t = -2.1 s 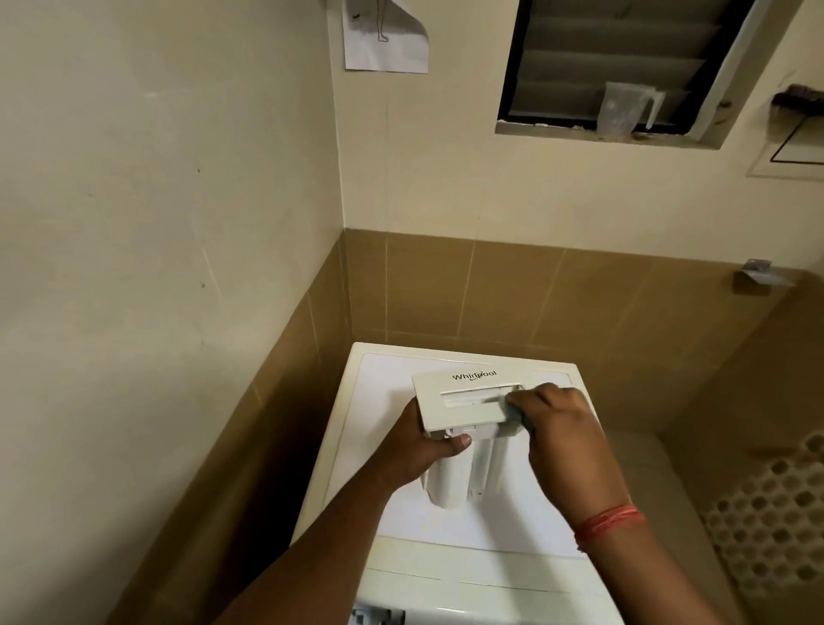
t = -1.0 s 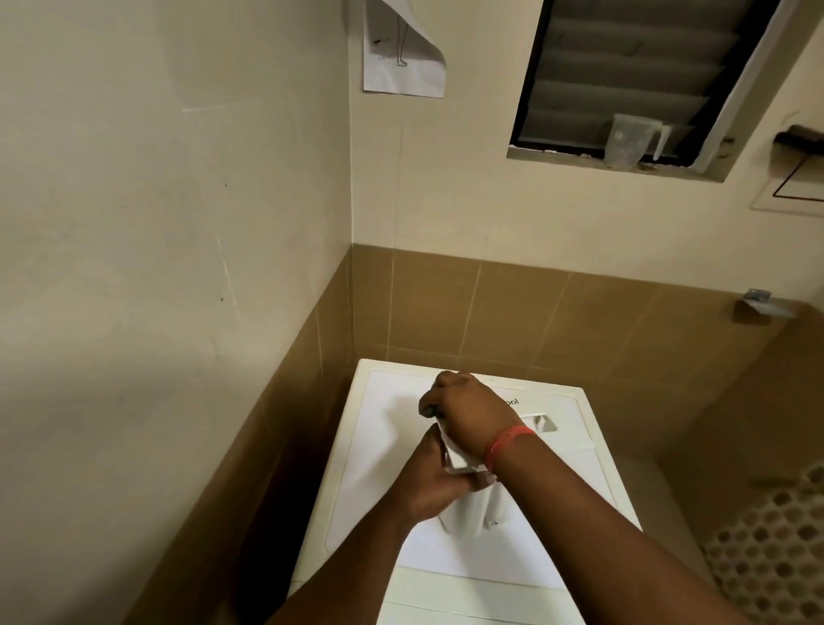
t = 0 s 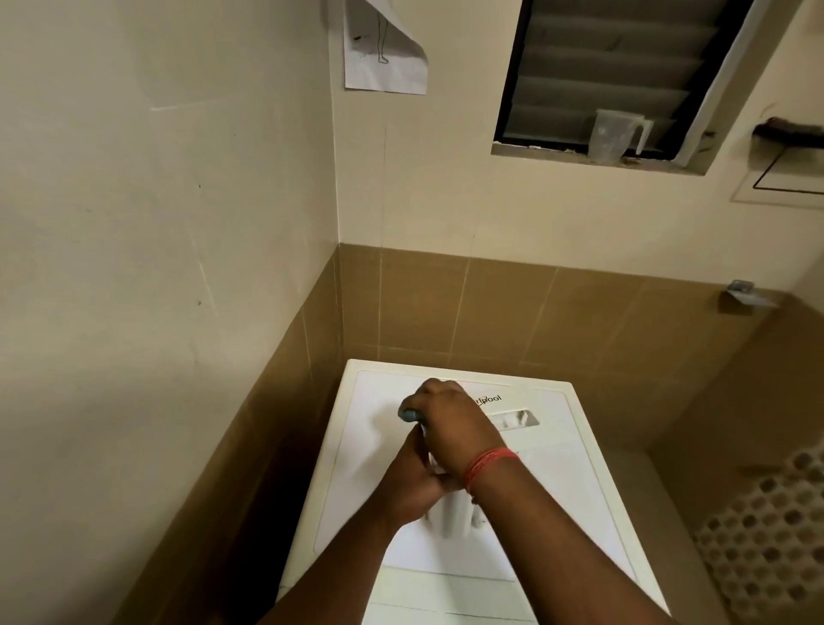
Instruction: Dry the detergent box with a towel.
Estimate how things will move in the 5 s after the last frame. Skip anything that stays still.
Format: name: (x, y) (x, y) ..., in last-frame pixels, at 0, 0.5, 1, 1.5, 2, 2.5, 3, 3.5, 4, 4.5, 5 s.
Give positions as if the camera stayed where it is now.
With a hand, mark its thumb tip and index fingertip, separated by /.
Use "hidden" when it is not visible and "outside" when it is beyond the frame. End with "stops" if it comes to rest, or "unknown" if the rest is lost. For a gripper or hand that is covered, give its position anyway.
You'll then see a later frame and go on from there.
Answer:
white Whirlpool detergent drawer: (474, 457) (474, 459) (475, 463) (479, 464) (488, 460) (491, 463) (488, 461) (481, 460) (481, 460) (479, 452) (485, 459)
small blue towel: (411, 414) (408, 410) (410, 404) (448, 387) (550, 388) (593, 443) (568, 436) (514, 431) (425, 414) (446, 452) (471, 432)
left hand: (476, 466)/(457, 426) (472, 472)/(455, 431) (483, 478)/(461, 431) (480, 476)/(465, 426) (478, 471)/(469, 417) (479, 473)/(469, 422) (478, 471)/(470, 420) (476, 468)/(476, 421) (467, 478)/(464, 443) (474, 474)/(463, 431) (481, 479)/(476, 431)
right hand: (429, 423)/(400, 414) (427, 419)/(405, 416) (423, 411)/(412, 409) (452, 393)/(445, 394) (556, 382)/(535, 378) (597, 436)/(569, 424) (599, 480)/(562, 439) (547, 478)/(509, 443) (444, 426)/(422, 413) (482, 466)/(431, 448) (490, 443)/(470, 427)

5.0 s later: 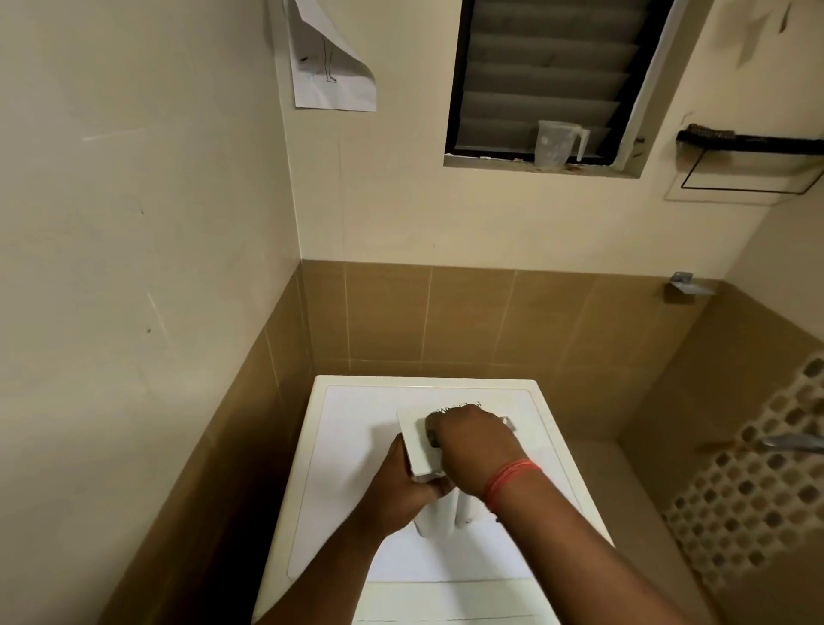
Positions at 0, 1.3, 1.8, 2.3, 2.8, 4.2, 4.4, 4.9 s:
small blue towel: (434, 436) (435, 428) (453, 430) (392, 456) (478, 438) (460, 397) (395, 422) (385, 407)
left hand: (448, 481)/(440, 435) (445, 470)/(435, 426) (450, 469)/(437, 424) (416, 457)/(435, 451) (442, 460)/(438, 413) (454, 478)/(437, 438) (440, 473)/(431, 432) (433, 469)/(429, 434)
right hand: (452, 445)/(433, 431) (445, 411)/(443, 411) (473, 433)/(446, 424) (417, 449)/(388, 452) (502, 452)/(467, 442) (474, 405)/(457, 398) (422, 452)/(398, 450) (405, 443)/(379, 435)

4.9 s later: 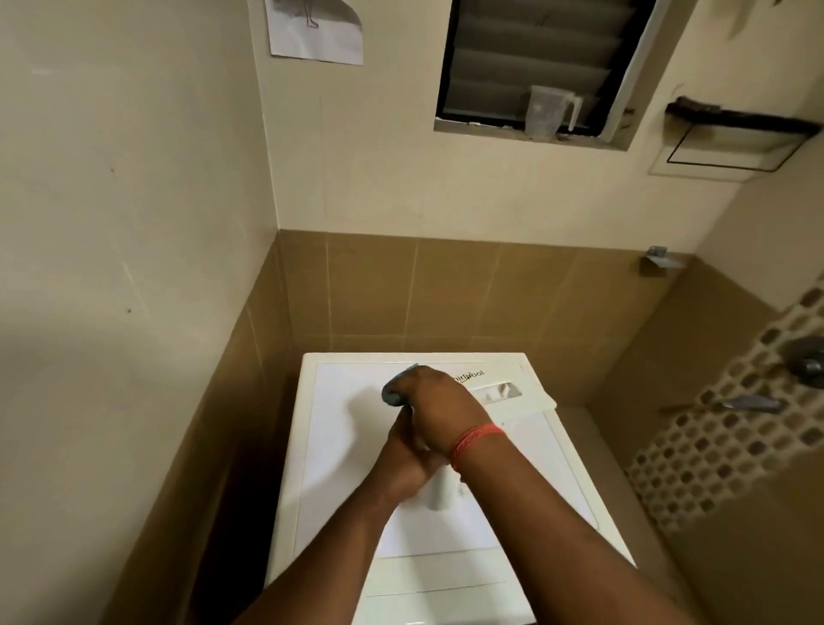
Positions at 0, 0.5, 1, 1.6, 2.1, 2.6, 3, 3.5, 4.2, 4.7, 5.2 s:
small blue towel: (398, 388) (403, 377) (435, 429) (452, 424) (533, 375) (401, 390) (445, 375) (510, 353) (448, 401) (456, 401) (519, 390)
left hand: (445, 448)/(438, 413) (468, 445)/(442, 407) (460, 426)/(445, 424) (468, 430)/(453, 405) (467, 441)/(445, 395) (464, 442)/(452, 403) (465, 448)/(444, 405) (468, 441)/(450, 397) (459, 444)/(450, 401) (471, 444)/(451, 399) (465, 435)/(445, 391)
right hand: (421, 424)/(393, 417) (422, 377)/(396, 382) (466, 435)/(423, 431) (483, 435)/(443, 425) (559, 381)/(528, 366) (429, 403)/(394, 400) (452, 405)/(439, 390) (527, 365)/(516, 372) (463, 407)/(446, 397) (467, 402)/(451, 403) (554, 409)/(516, 398)

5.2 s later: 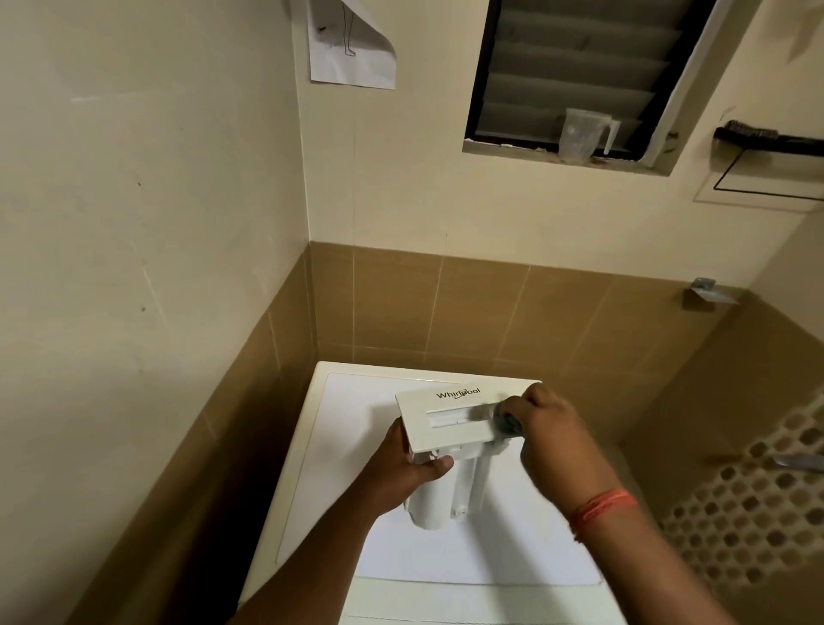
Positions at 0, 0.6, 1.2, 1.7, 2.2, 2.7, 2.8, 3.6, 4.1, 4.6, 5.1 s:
white Whirlpool detergent drawer: (453, 451) (458, 454) (456, 453) (456, 457) (452, 448) (456, 453) (459, 457) (469, 455) (473, 456) (443, 503) (426, 527)
small blue towel: (507, 420) (545, 423) (544, 437) (458, 381) (392, 436) (574, 426) (568, 408) (398, 446) (581, 428) (532, 500) (516, 517)
left hand: (450, 461)/(436, 414) (451, 465)/(437, 417) (450, 464)/(437, 414) (455, 471)/(439, 423) (436, 467)/(433, 443) (456, 464)/(435, 416) (456, 471)/(438, 420) (446, 485)/(439, 453) (466, 482)/(444, 425) (469, 566)/(455, 511) (459, 592)/(477, 534)
right hand: (543, 445)/(504, 428) (577, 463)/(539, 422) (552, 467)/(531, 450) (464, 387)/(451, 382) (400, 429)/(385, 427) (604, 442)/(578, 418) (594, 417)/(575, 406) (430, 453)/(392, 442) (602, 437)/(576, 420) (535, 517)/(526, 495) (527, 524)/(511, 503)

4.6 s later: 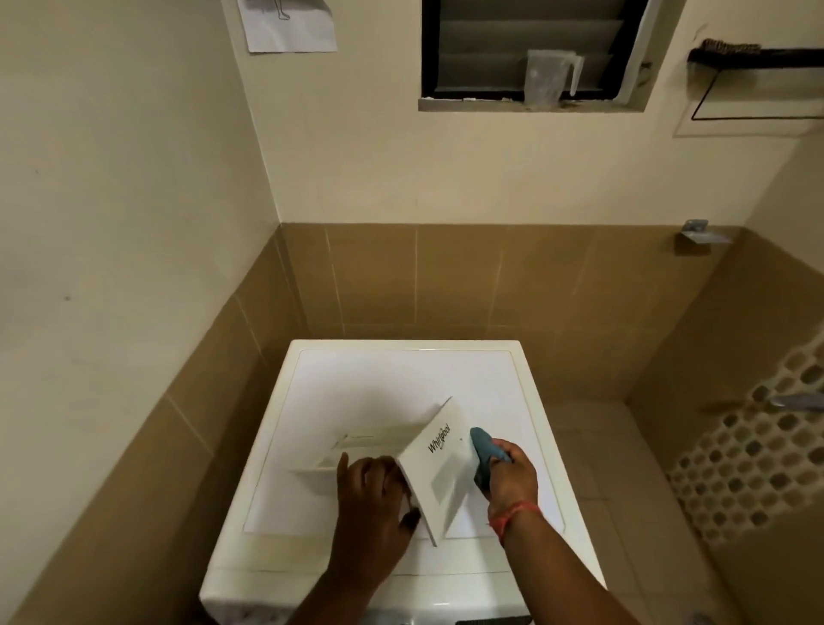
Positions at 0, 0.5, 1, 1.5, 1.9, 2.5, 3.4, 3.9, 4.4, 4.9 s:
white Whirlpool detergent drawer: (393, 464) (381, 488) (388, 489) (373, 483) (373, 481) (379, 479) (393, 485) stops
small blue towel: (487, 456) (473, 474) (449, 427) (419, 445) (413, 431) (430, 452) (411, 516) (405, 516) (323, 535) (310, 539)
left hand: (419, 522)/(402, 471) (415, 547)/(430, 492) (400, 484)/(378, 452) (380, 477)/(371, 444) (379, 480)/(372, 446) (387, 482)/(377, 450) (392, 484)/(381, 449) (379, 484)/(373, 437) (367, 491)/(363, 448) (366, 491)/(365, 447)
right hand: (489, 472)/(481, 451) (485, 479)/(467, 460) (464, 433)/(451, 421) (416, 470)/(428, 437) (421, 452)/(426, 435) (430, 473)/(432, 457) (406, 585)/(406, 522) (419, 592)/(413, 523) (335, 575)/(319, 536) (308, 605)/(304, 541)

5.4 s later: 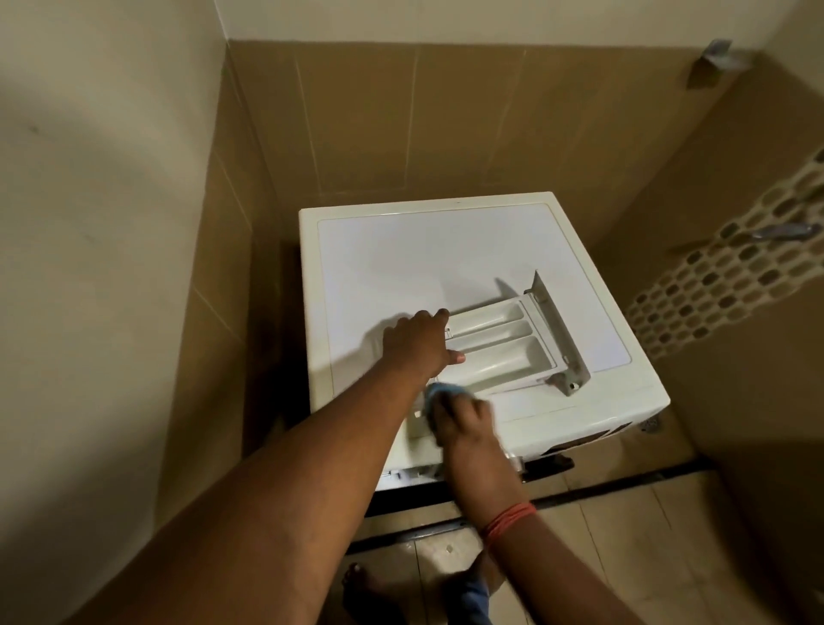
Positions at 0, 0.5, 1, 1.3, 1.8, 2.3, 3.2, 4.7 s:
small blue towel: (443, 402) (520, 359) (505, 371) (471, 378) (487, 372) (502, 371) (532, 337) (440, 391)
left hand: (463, 354)/(443, 316) (461, 343)/(442, 304) (440, 351)/(427, 322) (445, 350)/(429, 322) (444, 351)/(431, 322) (446, 351)/(433, 319) (444, 352)/(431, 325) (413, 345)/(410, 336)
right hand: (459, 453)/(430, 405) (540, 378)/(520, 370) (523, 367)/(502, 374) (496, 384)/(459, 390) (513, 379)/(477, 383) (512, 374)/(494, 378) (512, 364)/(514, 329) (461, 394)/(440, 403)

